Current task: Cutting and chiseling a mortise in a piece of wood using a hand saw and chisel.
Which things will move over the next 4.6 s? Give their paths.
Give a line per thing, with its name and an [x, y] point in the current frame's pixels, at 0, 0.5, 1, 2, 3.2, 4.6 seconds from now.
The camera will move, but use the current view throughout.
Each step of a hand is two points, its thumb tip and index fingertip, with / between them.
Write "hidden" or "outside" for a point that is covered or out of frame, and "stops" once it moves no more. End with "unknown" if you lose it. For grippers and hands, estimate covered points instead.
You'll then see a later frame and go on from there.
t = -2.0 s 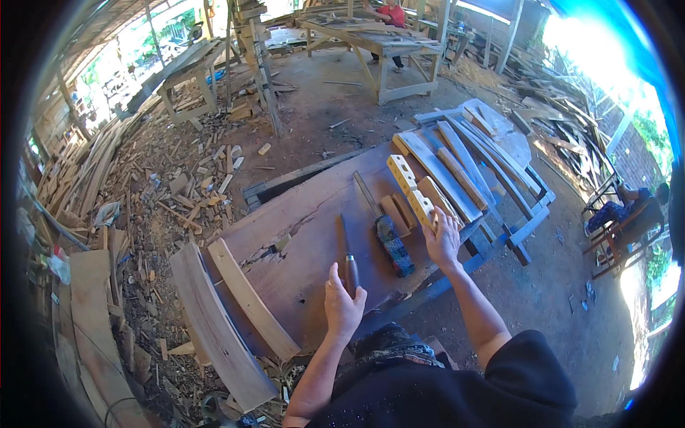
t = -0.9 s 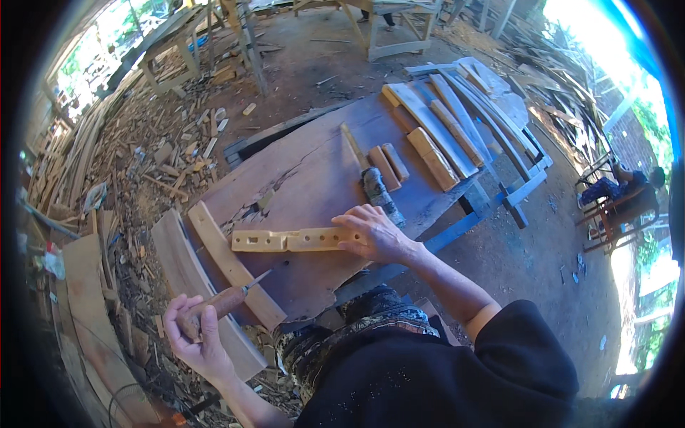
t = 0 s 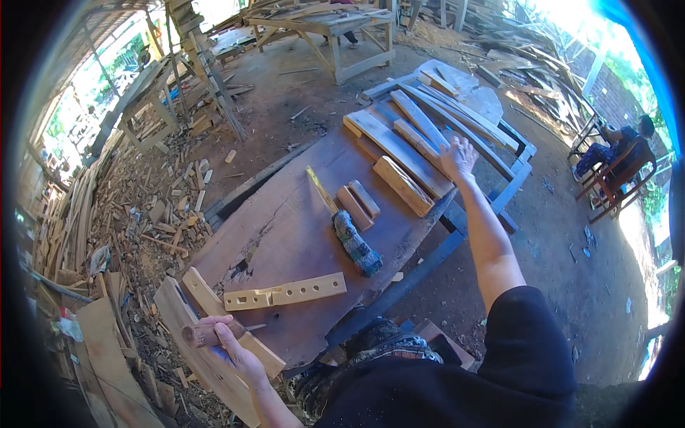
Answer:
wooden-handled chisel: [219, 333] [219, 333] [219, 325] [280, 309] [366, 232] [377, 223]
pale wooden workpiece with drilled holes: [286, 293] [286, 293] [286, 293] [284, 292] [272, 299] [272, 299]
long curved wooden stick: [422, 121] [424, 123] [456, 97] [478, 225] [435, 249] [460, 233]
left hand: [217, 325]/[221, 323] [224, 323]/[226, 321] [231, 312]/[228, 314] [308, 294]/[290, 275] [409, 218]/[380, 198] [413, 206]/[401, 185]
right hand: [441, 148]/[452, 141] [439, 150]/[449, 146] [458, 126]/[452, 124] [473, 248]/[472, 221] [450, 240]/[429, 247] [471, 229]/[458, 223]

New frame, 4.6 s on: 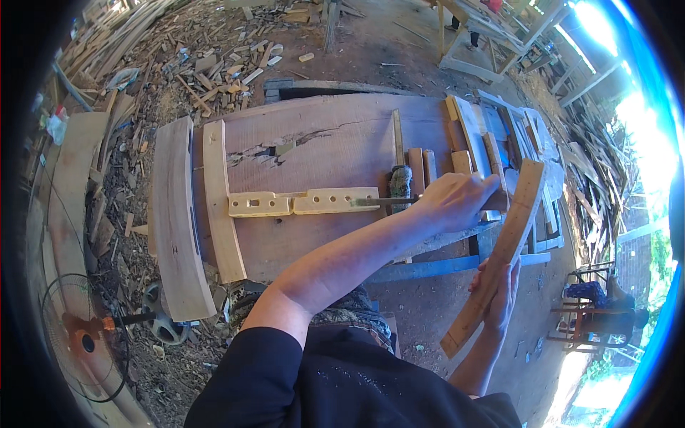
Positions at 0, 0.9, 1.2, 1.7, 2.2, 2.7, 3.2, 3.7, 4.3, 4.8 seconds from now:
wooden-handled chisel: [439, 200] [423, 183] [418, 185] [313, 131] [334, 187] [305, 165] [274, 157] [384, 171] [378, 152] [376, 153]
pale wooden workpiece with drilled holes: [303, 202] [303, 202] [303, 202] [303, 202] [303, 202] [301, 218] [295, 214] [292, 196] stops
long curved wooden stick: [503, 260] [496, 243] [494, 239] [442, 250] [442, 262] [406, 273] [400, 270] [451, 258] [538, 238] [484, 225]
left hand: [479, 210]/[483, 186] [468, 187]/[459, 168] [463, 188]/[455, 172] [346, 96]/[328, 111] [379, 204]/[373, 183] [345, 170]/[321, 163] [319, 148]/[292, 149] [419, 184]/[422, 161] [419, 157]/[413, 139] [416, 159]/[410, 143]
right hand: [510, 263]/[500, 251] [503, 249]/[512, 233] [493, 249]/[510, 225] [435, 266]/[447, 233] [433, 277]/[450, 247] [397, 283]/[406, 255] [392, 281]/[401, 251] [447, 262]/[459, 240] [533, 256]/[546, 230] [461, 242]/[484, 211]

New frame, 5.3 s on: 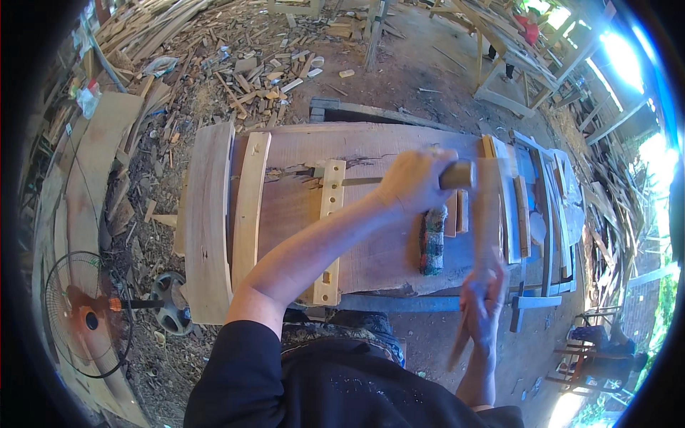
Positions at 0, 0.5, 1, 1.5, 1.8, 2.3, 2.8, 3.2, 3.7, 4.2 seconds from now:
wooden-handled chisel: [410, 178] [286, 207] [301, 209] [355, 151] [385, 191] [385, 197] [382, 193] [380, 196] [377, 194] [380, 204]
pale wooden workpiece with drilled holes: [330, 214] [332, 238] [351, 203] [337, 211] stops
long curved wooden stick: [485, 260] [458, 285] [443, 290] [458, 288] [464, 284] [466, 286] [530, 279] [525, 275] [513, 262] [481, 266]
left hand: [449, 182]/[447, 167] [311, 225]/[338, 223] [343, 220]/[334, 198] [409, 162]/[393, 139] [428, 194]/[428, 169] [428, 197]/[427, 173] [427, 194]/[424, 171] [425, 196]/[422, 177] [419, 194]/[417, 177] [419, 218]/[424, 188]
right hand: [467, 282]/[489, 251] [446, 309]/[466, 283] [434, 300]/[450, 276] [451, 295]/[467, 272] [462, 290]/[477, 266] [469, 292]/[482, 268] [524, 288]/[534, 264] [510, 287]/[521, 259] [489, 274]/[506, 245] [477, 282]/[492, 251]

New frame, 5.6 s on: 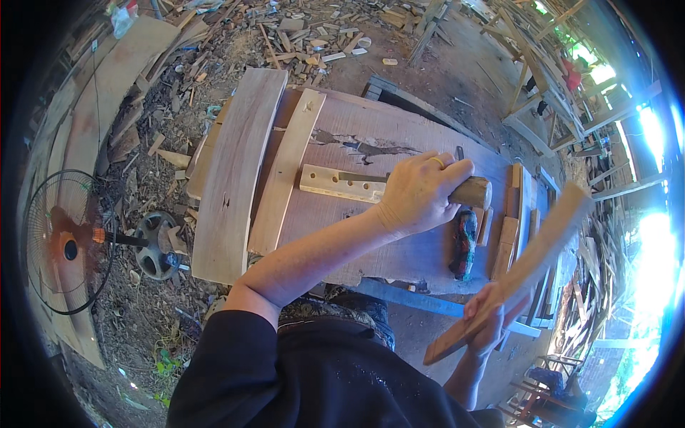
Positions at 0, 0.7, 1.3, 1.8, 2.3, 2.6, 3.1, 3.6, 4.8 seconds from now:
wooden-handled chisel: [420, 185] [418, 178] [420, 194] [414, 192] [410, 190] [410, 188] [413, 190] [408, 189] [410, 202]
long curved wooden stick: [517, 280] [538, 268] [510, 268] [507, 267] [507, 269] [510, 267] [554, 281] [499, 240] [517, 268]
left hand: [455, 197]/[462, 177] [451, 177]/[455, 165] [468, 199]/[459, 192] [463, 190]/[450, 188] [455, 198]/[458, 180] [454, 194]/[455, 179] [456, 186]/[451, 182] [444, 194]/[446, 181] [454, 220]/[445, 205]
right hand: [502, 301]/[518, 272] [485, 290]/[506, 258] [493, 294]/[512, 261] [492, 293]/[511, 263] [494, 292]/[513, 262] [495, 295]/[515, 263] [485, 302]/[509, 266] [463, 294]/[487, 262] [490, 294]/[518, 261]

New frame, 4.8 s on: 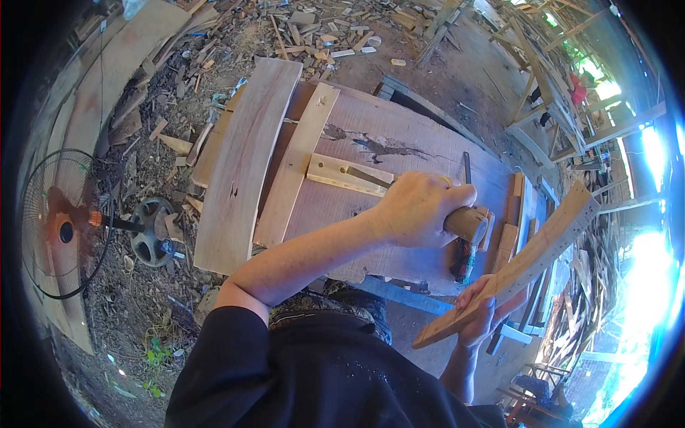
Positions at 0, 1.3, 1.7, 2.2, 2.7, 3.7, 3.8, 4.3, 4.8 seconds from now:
wooden-handled chisel: [423, 203] [421, 214] [419, 214] [424, 203] [422, 209] [309, 187] [308, 183] [313, 182] [397, 180]
pale wooden workpiece with drilled holes: [375, 182] [375, 182] [375, 182] [375, 182] [375, 182] [378, 182] [378, 183] [369, 208] [408, 229]
long curved wooden stick: [519, 273] [516, 278] [545, 322] [532, 313] [485, 259] [460, 243] [459, 261] [445, 306] [432, 305]
left hand: [464, 224]/[456, 208] [459, 242]/[467, 217] [462, 238]/[467, 213] [466, 223]/[469, 196] [469, 220]/[462, 204] [350, 198]/[355, 172] [345, 196]/[354, 173] [342, 200]/[364, 187] [413, 193]/[423, 183]
right hand: [494, 296]/[519, 267] [489, 304]/[519, 276] [521, 349]/[522, 304] [492, 337]/[511, 302] [463, 310]/[493, 272] [450, 238]/[463, 215] [448, 261]/[460, 238] [440, 311]/[450, 291] [426, 309]/[441, 290]

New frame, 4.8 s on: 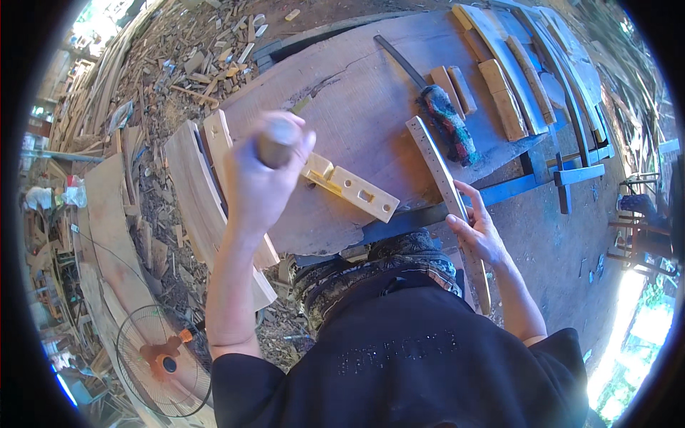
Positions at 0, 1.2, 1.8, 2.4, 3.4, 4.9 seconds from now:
wooden-handled chisel: [275, 150] [271, 156] [280, 107] [235, 123] [223, 173] [314, 131]
pale wooden workpiece with drilled holes: [330, 177] [330, 174] [311, 139] [277, 149] stops
long curved wooden stick: [456, 209] [429, 235] [428, 217] [427, 206] [424, 211] [416, 74]
left hand: [304, 143]/[301, 126] [280, 126]/[257, 119] [277, 67]/[265, 71] [230, 49]/[235, 79] [217, 125]/[215, 141] [340, 101]/[331, 86]
right hand: [449, 218]/[457, 185] [425, 256]/[428, 214] [426, 240]/[431, 200] [425, 230]/[432, 185] [420, 236]/[427, 188] [440, 197]/[420, 92]

